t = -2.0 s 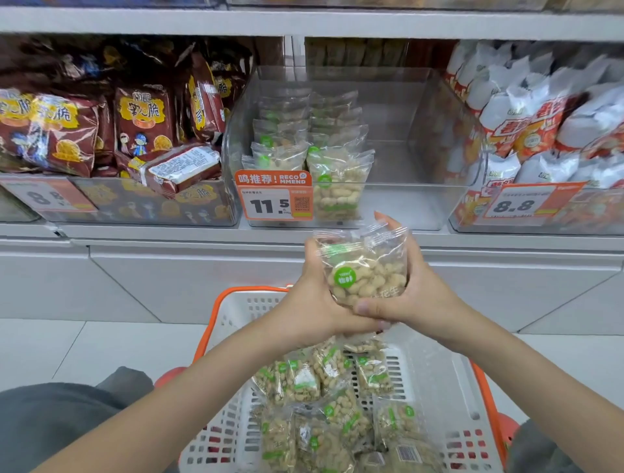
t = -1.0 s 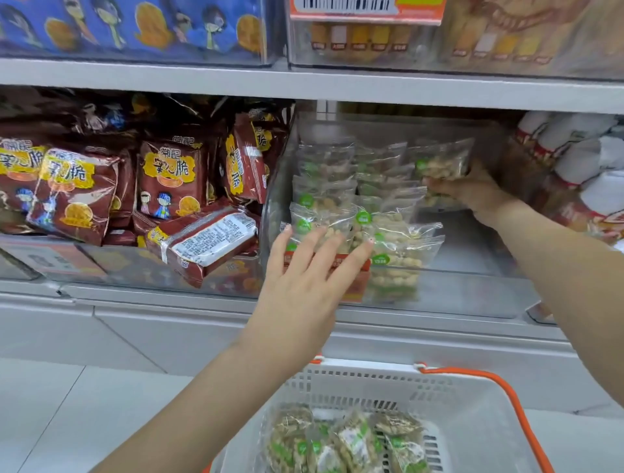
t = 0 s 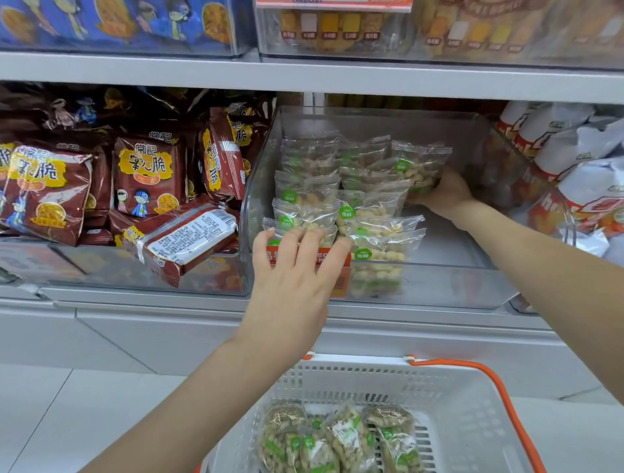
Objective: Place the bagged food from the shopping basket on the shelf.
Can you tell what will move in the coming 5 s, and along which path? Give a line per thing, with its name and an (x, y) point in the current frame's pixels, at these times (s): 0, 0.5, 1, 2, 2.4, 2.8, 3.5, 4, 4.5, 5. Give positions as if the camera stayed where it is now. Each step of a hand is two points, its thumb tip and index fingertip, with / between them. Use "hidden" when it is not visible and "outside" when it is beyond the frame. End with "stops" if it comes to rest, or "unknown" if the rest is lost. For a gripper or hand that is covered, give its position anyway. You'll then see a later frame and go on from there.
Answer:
clear peanut bag with green label: hidden hidden hidden outside outside (320, 442) (394, 455) (360, 391) (399, 422) (404, 416)
clear peanut bag with green label: hidden hidden hidden outside outside (414, 458) (478, 412) (492, 439) (448, 437) (452, 410)
left hand: (305, 298)/(333, 244) (306, 296)/(333, 243) (321, 295)/(348, 253) outside outside (362, 407)/(332, 406) (435, 447)/(407, 414) (373, 356)/(354, 351) (377, 334)/(424, 362) outside/(431, 386)
right hand: (398, 199)/(423, 176) (402, 196)/(430, 173) (441, 218)/(471, 167) outside outside (405, 449)/(406, 417) outside/(434, 375) outside/(449, 391) (461, 428)/(448, 414) outside/(417, 365)

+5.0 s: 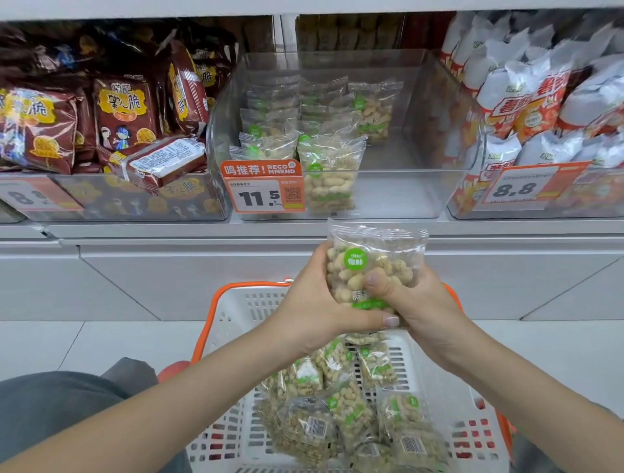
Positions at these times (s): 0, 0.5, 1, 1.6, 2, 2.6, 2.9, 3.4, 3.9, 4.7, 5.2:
clear peanut bag with green label: (336, 270) (341, 253) (408, 92) (384, 121) (379, 117) (378, 111) stops
clear peanut bag with green label: (376, 267) (378, 252) (413, 96) (385, 131) (380, 133) stops
clear peanut bag with green label: (308, 429) (308, 429) (308, 429) (308, 429) (308, 429) (308, 429) (308, 429) (307, 423) (309, 424) (401, 289) (361, 258)
clear peanut bag with green label: (351, 412) (351, 412) (351, 412) (351, 412) (351, 412) (351, 412) (351, 412) (347, 406) (352, 406) (470, 277) (418, 233)
left hand: (384, 328)/(364, 257) (392, 314)/(358, 240) (330, 231)/(321, 188) (306, 224)/(327, 188) (310, 224)/(326, 188) (307, 227)/(322, 195) (311, 271)/(316, 240) (294, 426)/(289, 400) (320, 424)/(303, 419) (387, 332)/(394, 275) (386, 299)/(376, 265)
right hand: (366, 294)/(358, 249) (352, 301)/(354, 255) (381, 88)/(440, 75) (369, 154)/(396, 124) (378, 146)/(399, 124) (385, 136)/(421, 104) (393, 249)/(404, 228) (352, 420)/(366, 389) (341, 410)/(368, 376) (437, 258)/(383, 259) (418, 231)/(360, 242)

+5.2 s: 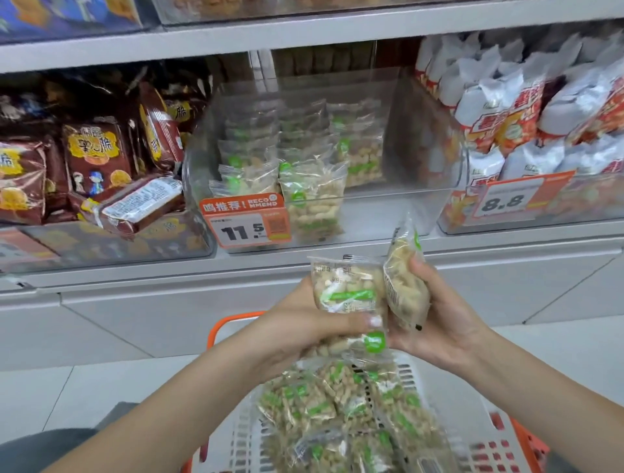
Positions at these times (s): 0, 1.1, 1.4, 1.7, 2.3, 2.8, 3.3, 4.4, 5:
clear peanut bag with green label: (348, 306) (339, 326) (363, 290) (363, 299) (376, 294) (384, 297) (410, 116) (372, 160) (371, 157)
clear peanut bag with green label: (406, 278) (399, 326) (413, 298) (410, 310) (389, 300) (400, 311) (415, 137) (377, 175) (375, 174)
left hand: (381, 334)/(369, 295) (349, 320)/(353, 277) (348, 266)/(353, 262) (346, 263)/(350, 254) (409, 363)/(368, 278) (410, 375)/(379, 279) (344, 275)/(315, 203) (321, 264)/(301, 189) (318, 266)/(300, 194)
right hand: (408, 262)/(350, 271) (382, 351)/(368, 283) (410, 319)/(395, 259) (384, 320)/(393, 267) (375, 331)/(385, 275) (370, 351)/(381, 287) (376, 141)/(428, 112) (364, 187)/(394, 148) (367, 177)/(409, 138)

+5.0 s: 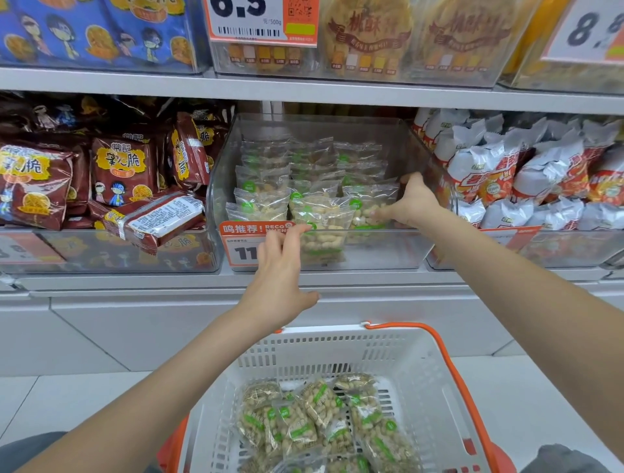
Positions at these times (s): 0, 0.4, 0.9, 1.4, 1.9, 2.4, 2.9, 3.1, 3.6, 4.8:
clear peanut bag with green label: hidden hidden (279, 425) (292, 433) (300, 378) (315, 293) (337, 284) (328, 282) (356, 320) (375, 194)
clear peanut bag with green label: hidden outside outside (395, 467) (366, 391) (381, 303) (394, 287) (377, 289) (395, 337) (378, 206)
left hand: (322, 291)/(312, 224) (329, 333)/(330, 304) (284, 447)/(270, 459) (307, 432)/(291, 433) (304, 386)/(304, 386) (323, 313)/(325, 300) (378, 283)/(369, 268) (392, 326)/(355, 272) (395, 376)/(367, 313) (356, 281)/(315, 232)
right hand: (367, 212)/(405, 181) (399, 262)/(405, 238) (359, 457)/(390, 424) (387, 450)/(406, 430) (373, 375)/(369, 368) (388, 295)/(374, 289) (419, 294)/(390, 276) (400, 301)/(391, 297) (364, 345)/(372, 290) (358, 211)/(397, 172)

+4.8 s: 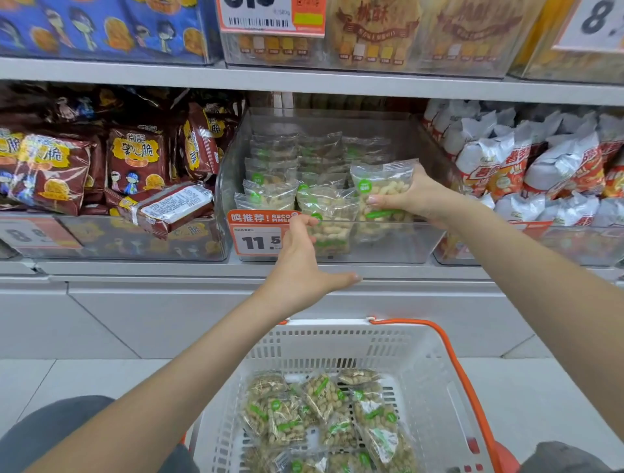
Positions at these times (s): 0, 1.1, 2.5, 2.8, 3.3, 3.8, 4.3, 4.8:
clear peanut bag with green label: (382, 187) (382, 210) (373, 204) stops
clear peanut bag with green label: (384, 198) (387, 230) (378, 229) stops
left hand: (361, 272)/(321, 223) (355, 272)/(321, 229) (342, 273)/(322, 245) (341, 268)/(321, 242) (335, 269)/(322, 243) (300, 226)/(291, 191) (296, 223)/(287, 200) (296, 225)/(286, 200)
right hand: (364, 203)/(405, 165) (378, 207)/(374, 202) (415, 155)/(417, 182) (398, 145)/(376, 193) (389, 139)/(380, 172) (409, 128)/(392, 157) (386, 112)/(367, 142) (388, 152)/(379, 186)

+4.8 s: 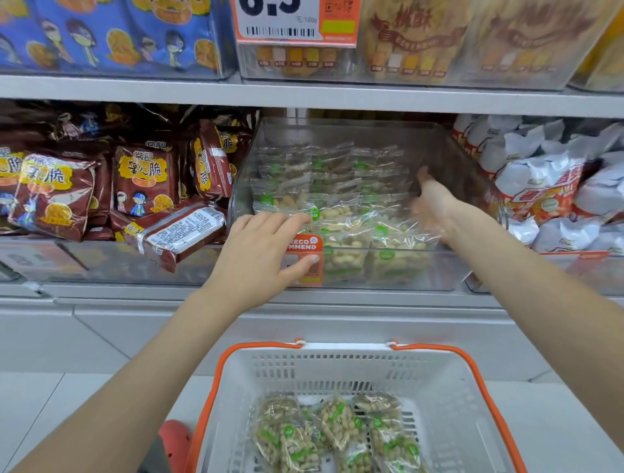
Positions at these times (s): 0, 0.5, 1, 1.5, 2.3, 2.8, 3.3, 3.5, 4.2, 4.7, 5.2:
clear peanut bag with green label: hidden hidden outside outside (311, 435) (346, 349) (350, 306) (353, 312) (361, 325) (361, 332) (345, 323)
clear peanut bag with green label: hidden hidden outside outside (371, 462) (439, 388) (421, 321) (409, 323) (399, 335) (399, 349) (382, 334)
left hand: (316, 253)/(305, 223) (310, 261)/(304, 226) outside/(271, 444) outside (317, 394)/(315, 401) (347, 382)/(336, 316) (353, 299)/(356, 282) (340, 285)/(370, 291) (393, 378)/(370, 301) (390, 392)/(378, 321) (386, 377)/(359, 312)
right hand: (415, 167)/(401, 201) (450, 166)/(431, 189) outside/(378, 425) outside (379, 422)/(371, 417) (423, 398)/(405, 333) (415, 318)/(396, 315) (410, 317)/(405, 298) (399, 374)/(384, 284) (389, 357)/(365, 309) (394, 360)/(405, 344)

